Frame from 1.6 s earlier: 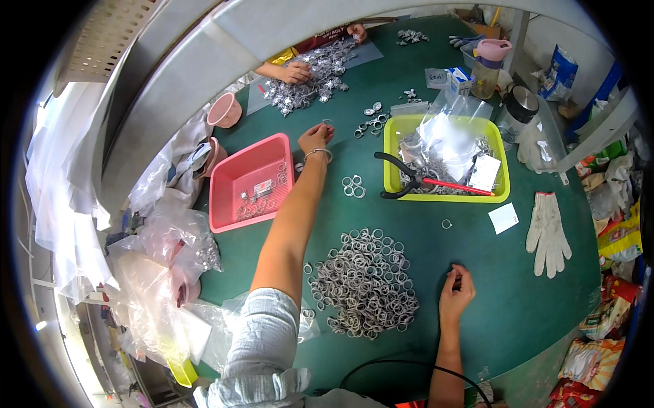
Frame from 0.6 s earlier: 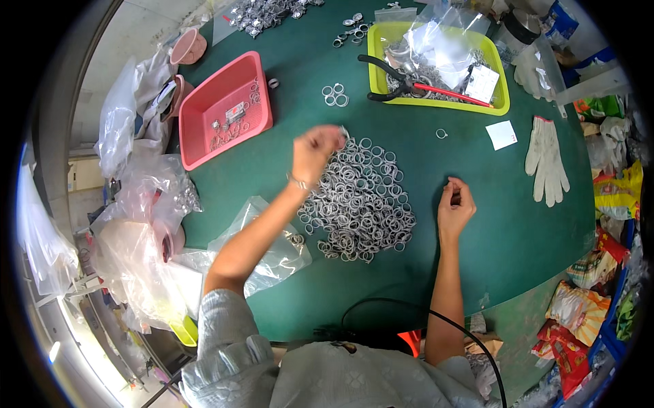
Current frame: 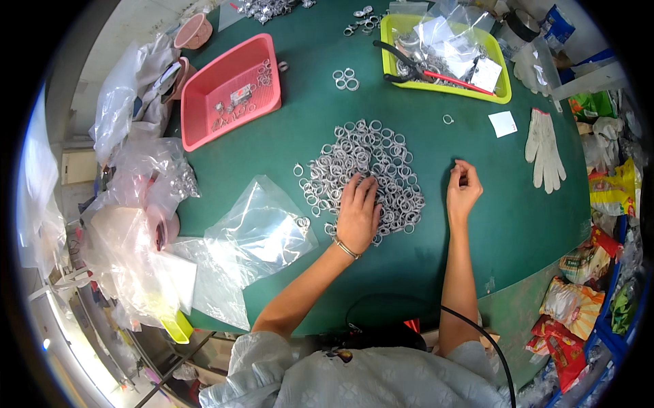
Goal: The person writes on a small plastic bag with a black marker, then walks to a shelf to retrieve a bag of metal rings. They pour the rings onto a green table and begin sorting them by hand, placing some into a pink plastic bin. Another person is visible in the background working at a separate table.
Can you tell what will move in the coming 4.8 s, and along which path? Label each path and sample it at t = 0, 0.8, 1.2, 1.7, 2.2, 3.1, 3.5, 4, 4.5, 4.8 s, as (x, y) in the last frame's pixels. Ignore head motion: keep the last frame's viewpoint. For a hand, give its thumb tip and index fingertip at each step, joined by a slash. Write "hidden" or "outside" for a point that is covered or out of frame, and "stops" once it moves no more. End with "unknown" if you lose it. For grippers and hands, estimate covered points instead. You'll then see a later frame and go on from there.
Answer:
pile of metal rings: (365, 178) (359, 182) (359, 185) (354, 197) (359, 206) (359, 206) (359, 206) (359, 206) (359, 206) (361, 199)
left hand: (378, 207)/(378, 185) (377, 250)/(383, 229) (369, 262)/(375, 247) (365, 276)/(368, 262) (377, 348)/(385, 341) (407, 385)/(416, 383) (421, 387)/(431, 383) (411, 370)/(421, 367) (365, 286)/(363, 275) (368, 227)/(363, 212)
right hand: (458, 166)/(457, 162) (398, 227)/(402, 204) (384, 225)/(384, 204) (382, 225)/(386, 201) (398, 260)/(397, 249) (409, 319)/(406, 309) (427, 323)/(429, 316) (436, 305)/(438, 295) (401, 269)/(403, 258) (373, 193)/(379, 179)

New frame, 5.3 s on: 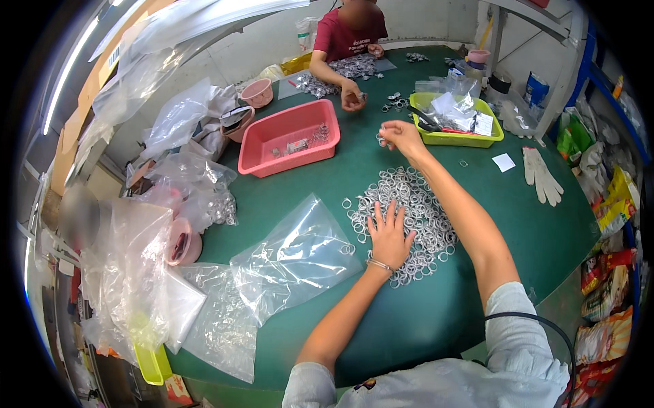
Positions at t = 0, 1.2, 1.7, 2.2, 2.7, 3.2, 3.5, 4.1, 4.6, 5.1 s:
metal ring: (381, 138) (376, 111) (367, 135) hidden hidden hidden hidden hidden hidden hidden
left hand: (412, 233)/(400, 208) (412, 236)/(401, 210) (413, 233)/(399, 209) (410, 234)/(396, 210) (404, 265)/(409, 240) (415, 287)/(415, 263) (415, 290)/(418, 267) (410, 286)/(417, 266) (406, 285)/(416, 268) (403, 284)/(410, 268)
right hand: (380, 134)/(382, 129) (371, 109)/(377, 109) (370, 136)/(373, 136) (404, 221)/(396, 204) (420, 255)/(414, 237) (425, 244)/(429, 235) (408, 216)/(408, 204) (420, 242)/(420, 237) (419, 242)/(419, 238) (428, 255)/(428, 252)

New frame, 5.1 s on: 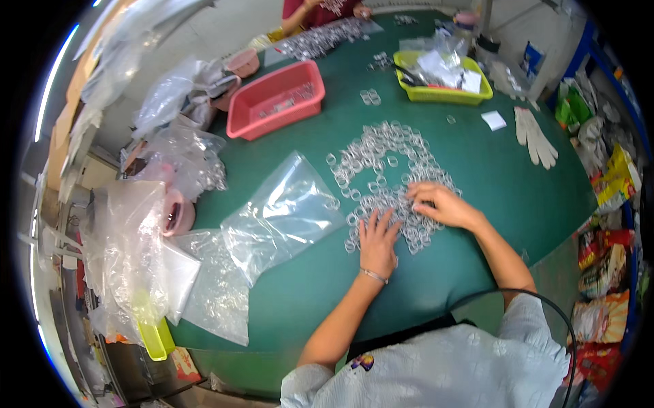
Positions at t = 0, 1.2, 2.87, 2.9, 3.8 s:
metal ring: hidden (414, 215) (402, 228) (402, 228) (403, 236)
right hand: (417, 209)/(417, 207) (421, 211)/(415, 214) (417, 236)/(408, 229) (416, 236)/(408, 230) (408, 243)/(406, 235)

